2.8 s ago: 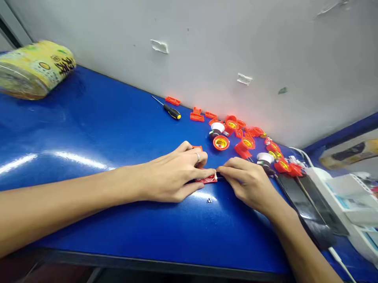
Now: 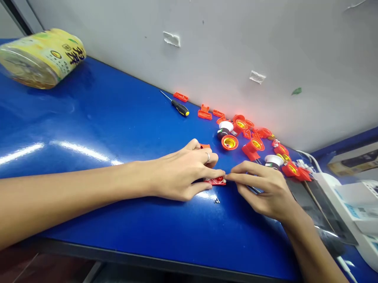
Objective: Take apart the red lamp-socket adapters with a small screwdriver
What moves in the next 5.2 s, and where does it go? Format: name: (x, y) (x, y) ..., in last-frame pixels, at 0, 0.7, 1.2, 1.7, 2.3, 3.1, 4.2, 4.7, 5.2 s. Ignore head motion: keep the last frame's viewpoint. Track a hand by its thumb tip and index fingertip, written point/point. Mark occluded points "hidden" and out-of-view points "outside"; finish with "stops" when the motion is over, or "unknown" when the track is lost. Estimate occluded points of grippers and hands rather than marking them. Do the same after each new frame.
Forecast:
red adapter cover plate: (206, 147) (206, 147) (206, 147) (202, 150) (210, 152) (218, 173) (222, 175) (221, 176) (220, 171)
left hand: (212, 185)/(223, 181) (216, 184)/(225, 182) (212, 187)/(226, 171) (199, 145)/(201, 144) (207, 146)/(203, 150) (220, 166)/(212, 171) (225, 169)/(215, 174) (223, 170)/(215, 178) (215, 161)/(214, 167)
right hand: (240, 179)/(226, 180) (244, 174)/(232, 177) (246, 170)/(238, 167) (251, 170)/(241, 165) (249, 168)/(240, 164) (227, 179)/(223, 169) (230, 177)/(223, 170) (228, 178)/(221, 174) (232, 193)/(225, 189)

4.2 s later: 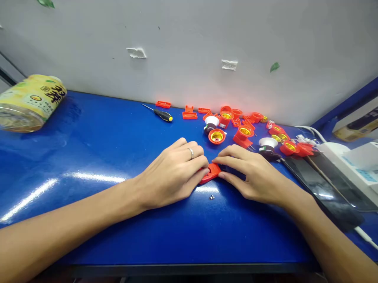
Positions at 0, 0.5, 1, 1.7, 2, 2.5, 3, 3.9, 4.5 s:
red adapter base with plug pins: (210, 177) (209, 178) (205, 176) (207, 185) (206, 186) (211, 186) stops
red adapter cover plate: (210, 172) (210, 173) (204, 170) (207, 181) (206, 182) (212, 181) stops
red lamp socket with brass thread: (217, 137) (217, 137) (217, 137) (217, 137) (217, 137) (215, 137) (214, 154) (209, 161) (216, 160)
left hand: (210, 166)/(204, 173) (208, 167)/(204, 176) (198, 161)/(200, 166) (208, 187)/(210, 180) (208, 188)/(208, 181) (208, 189)/(210, 177) (210, 174)/(203, 150) (211, 168)/(212, 162) (208, 164)/(214, 152)
right hand: (220, 172)/(213, 166) (218, 173)/(212, 171) (220, 188)/(214, 186) (216, 177)/(213, 179) (214, 182)/(210, 186) (223, 148)/(217, 137) (226, 161)/(210, 162) (225, 163)/(208, 166) (227, 158)/(215, 158)

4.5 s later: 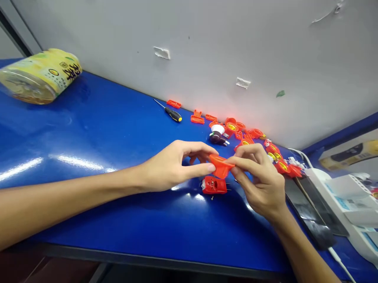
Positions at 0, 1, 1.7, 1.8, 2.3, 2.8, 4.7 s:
red adapter base with plug pins: (214, 188) (210, 191) (208, 185) (208, 185) (206, 182) stops
red adapter cover plate: (215, 184) (209, 189) hidden hidden hidden (207, 180) hidden
red lamp socket with brass thread: (221, 166) (218, 175) (219, 179) (219, 180) (217, 177) (218, 180) (215, 175)
left hand: (217, 167)/(221, 158) (220, 187)/(225, 167) (213, 187)/(223, 169) (212, 186)/(223, 169) (210, 183)/(221, 168) (208, 191)/(204, 178) (212, 191)/(216, 161)
right hand: (233, 165)/(223, 163) (224, 182)/(219, 181) (242, 170)/(235, 169) (246, 168)/(239, 168) (227, 178)/(223, 165) (222, 171)/(216, 170) unknown

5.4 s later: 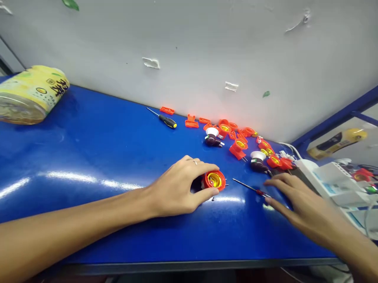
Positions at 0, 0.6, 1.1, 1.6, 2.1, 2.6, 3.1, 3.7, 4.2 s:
small screwdriver with red translucent handle: (255, 190) (247, 162) (240, 159) (238, 162) (239, 160) (229, 157) (228, 154) (229, 158) (230, 159)
right hand: (267, 195)/(263, 186) (257, 156)/(260, 154) (246, 156)/(248, 157) (243, 160)/(244, 163) (245, 156)/(245, 159) (234, 155)/(231, 153) (229, 135)/(219, 135) (230, 148)/(228, 144) (238, 156)/(229, 136)

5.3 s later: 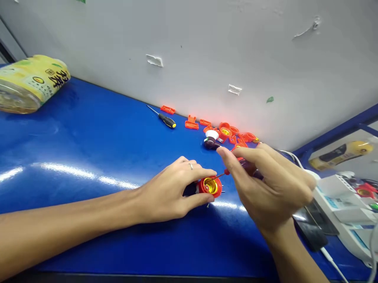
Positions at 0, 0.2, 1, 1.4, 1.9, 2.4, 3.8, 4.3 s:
small screwdriver with red translucent handle: (228, 171) (225, 164) (229, 173) (226, 170) (226, 172) (228, 169) (233, 185) (231, 182)
right hand: (226, 150)/(228, 157) (236, 155)/(220, 139) (233, 154)/(243, 172) (230, 161)/(215, 134) (238, 171)/(224, 146) (236, 150)/(237, 156) (241, 180)/(233, 180) (239, 179)/(231, 164)

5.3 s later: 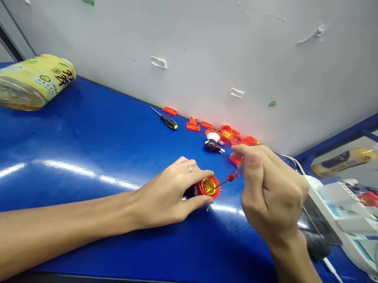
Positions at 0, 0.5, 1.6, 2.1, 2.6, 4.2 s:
red adapter base with plug pins: (200, 189) (200, 190) (198, 200) (197, 205) (199, 210) (210, 193)
red lamp socket with brass thread: (209, 187) (209, 187) (206, 196) (205, 199) (206, 204) (206, 173)
small screwdriver with red translucent handle: (232, 178) (229, 179) (230, 185) (234, 190) (238, 195) hidden
left hand: (208, 195)/(216, 179) (209, 198)/(215, 180) (209, 202)/(213, 181) (209, 203)/(207, 194) (210, 205)/(207, 198) (207, 165)/(202, 187)
right hand: (247, 156)/(234, 160) (243, 177)/(231, 149) (246, 185)/(227, 159) unknown

